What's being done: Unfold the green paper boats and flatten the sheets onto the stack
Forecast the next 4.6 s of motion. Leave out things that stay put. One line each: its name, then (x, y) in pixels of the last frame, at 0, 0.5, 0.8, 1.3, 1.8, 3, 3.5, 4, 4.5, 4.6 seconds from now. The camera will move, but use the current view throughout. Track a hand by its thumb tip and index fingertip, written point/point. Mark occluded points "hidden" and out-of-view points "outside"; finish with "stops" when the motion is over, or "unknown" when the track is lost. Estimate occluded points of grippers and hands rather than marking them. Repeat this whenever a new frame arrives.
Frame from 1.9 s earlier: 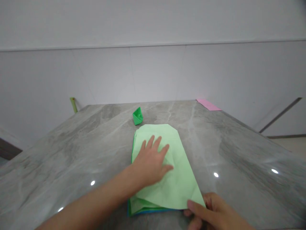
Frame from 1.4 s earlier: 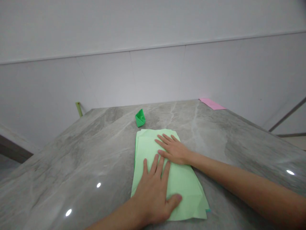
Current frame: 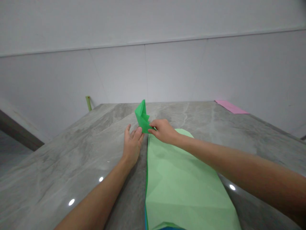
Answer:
green paper boat: (142, 118) (163, 146) (164, 152) (163, 158) (162, 162) (167, 148) (169, 161) (171, 165) (174, 165) (174, 165)
left hand: (140, 127)/(134, 123) (168, 150)/(171, 143) (165, 147)/(166, 147) (163, 146)/(167, 148) (163, 153)/(169, 150) (165, 147)/(156, 124) (161, 142)/(164, 137) (171, 150)/(164, 141) (164, 148)/(163, 142) (163, 146)/(163, 143)
right hand: (149, 131)/(151, 133) (164, 144)/(167, 147) (166, 147)/(171, 152) (167, 147)/(173, 153) (165, 149)/(171, 155) (168, 143)/(174, 151) (165, 147)/(170, 146) (170, 144)/(181, 154) (186, 131)/(195, 139) (186, 129)/(196, 136)

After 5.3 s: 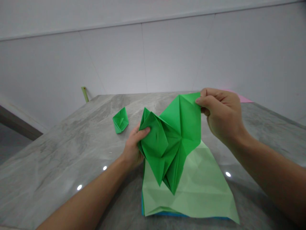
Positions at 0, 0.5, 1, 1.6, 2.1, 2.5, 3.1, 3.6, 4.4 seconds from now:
green paper boat: (172, 137) (174, 123) (170, 138) (149, 130) (160, 135) (160, 132) (159, 136) (181, 131) (170, 128)
green paper boat: hidden hidden (194, 131) (203, 127) (256, 124) stops
left hand: (152, 129)/(154, 125) (147, 123)/(148, 114) (140, 120)/(159, 118) (149, 131)/(147, 123) (150, 125)/(151, 121) (143, 121)/(140, 121) unknown
right hand: (197, 101)/(207, 111) (203, 92)/(209, 100) (181, 109)/(190, 115) (201, 129)/(202, 130) (159, 130)/(163, 127) (163, 126)/(162, 127) (165, 132)/(166, 133) (186, 118)/(187, 122) (177, 119)/(181, 127)

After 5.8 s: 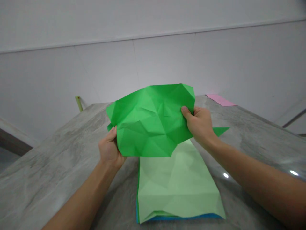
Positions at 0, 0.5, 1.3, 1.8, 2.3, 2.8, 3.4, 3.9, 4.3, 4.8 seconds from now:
green paper boat: (153, 120) (178, 142) (177, 170) (172, 171) stops
green paper boat: (218, 131) (218, 131) (218, 131) (218, 131) (218, 131) (218, 131) (202, 126) (144, 136) (152, 140) (155, 147)
left hand: (121, 127)/(122, 125) (144, 155)/(141, 164) (184, 211)/(190, 186) (198, 215)/(212, 191) (199, 214)/(212, 196) (182, 203)/(174, 171) (162, 142)/(168, 142) (146, 131)/(148, 130) (155, 138)/(155, 142) (156, 143)/(153, 125)
right hand: (180, 107)/(180, 115) (187, 102)/(193, 107) (158, 128)/(157, 130) (158, 127)/(156, 126) (142, 150)/(140, 137) (160, 131)/(156, 124) (191, 118)/(191, 119) (158, 142)/(154, 143) (154, 139)/(160, 141) (155, 131)/(160, 133)

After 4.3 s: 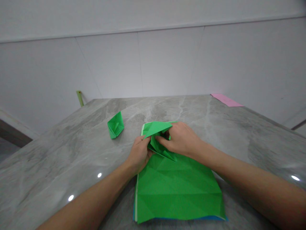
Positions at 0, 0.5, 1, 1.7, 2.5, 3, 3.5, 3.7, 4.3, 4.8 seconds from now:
green paper boat: (158, 138) (163, 146) (160, 145) (153, 134) (159, 141) (158, 141) (168, 139) (172, 135) (165, 126) (177, 132)
left hand: (159, 136)/(158, 141) (159, 142)/(156, 123) (157, 137)/(160, 128) (149, 129)/(142, 124) (147, 132)/(150, 132) (151, 132)/(152, 136) (130, 123)/(134, 123) (133, 120)/(136, 122) (158, 131)/(152, 121) (151, 128)/(154, 129)
right hand: (157, 137)/(163, 140) (158, 129)/(164, 131) (169, 129)/(179, 135) (149, 140)/(162, 127) (163, 128)/(170, 136) (165, 129)/(168, 136) (177, 113)/(180, 120) (178, 111)/(178, 115) (177, 112)/(180, 122) (187, 109)/(188, 107)

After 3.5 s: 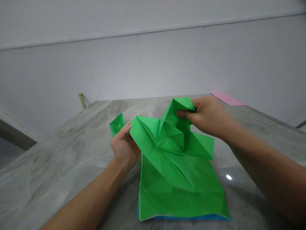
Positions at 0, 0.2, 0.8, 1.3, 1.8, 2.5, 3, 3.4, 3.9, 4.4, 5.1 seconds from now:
green paper boat: (170, 139) (174, 136) (166, 127) (178, 132) (173, 165) (170, 153) (172, 156) (162, 131) (165, 112) (160, 127) (157, 124)
left hand: (132, 124)/(136, 124) (135, 121)/(137, 123) (159, 132)/(154, 122) (153, 129)/(155, 130) (142, 144)/(146, 139) (140, 143)/(151, 129) (135, 153)/(151, 140) (132, 138)/(139, 118) (150, 125)/(148, 123) (154, 129)/(150, 129) (142, 126)/(150, 128)
right hand: (179, 113)/(182, 120) (179, 112)/(180, 115) (178, 112)/(182, 123) (188, 109)/(189, 108) (168, 131)/(164, 127) (175, 125)/(166, 115) (173, 116)/(163, 117) (177, 104)/(172, 102) (173, 115)/(166, 110) (161, 123)/(154, 121) (164, 121)/(157, 119)

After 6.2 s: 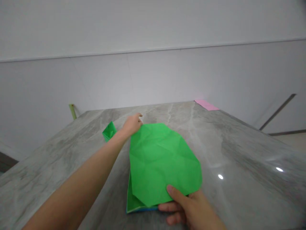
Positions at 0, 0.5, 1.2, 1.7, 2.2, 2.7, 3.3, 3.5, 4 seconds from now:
green paper boat: (162, 161) (162, 169) (163, 172) stops
green paper boat: (109, 132) (109, 132) (109, 132) (109, 132) (109, 132) (119, 131) (149, 136) (148, 140) (148, 143)
left hand: (147, 126)/(145, 120) (172, 174)/(166, 153) (152, 182)/(143, 162) (166, 192)/(154, 167) (142, 154)/(137, 147) (112, 139)/(113, 136) (145, 136)/(147, 145) (144, 138)/(143, 150) (151, 143)/(149, 129)
right hand: (164, 186)/(164, 179) (175, 205)/(166, 215) (154, 145)/(153, 135) (151, 165)/(145, 149) unknown

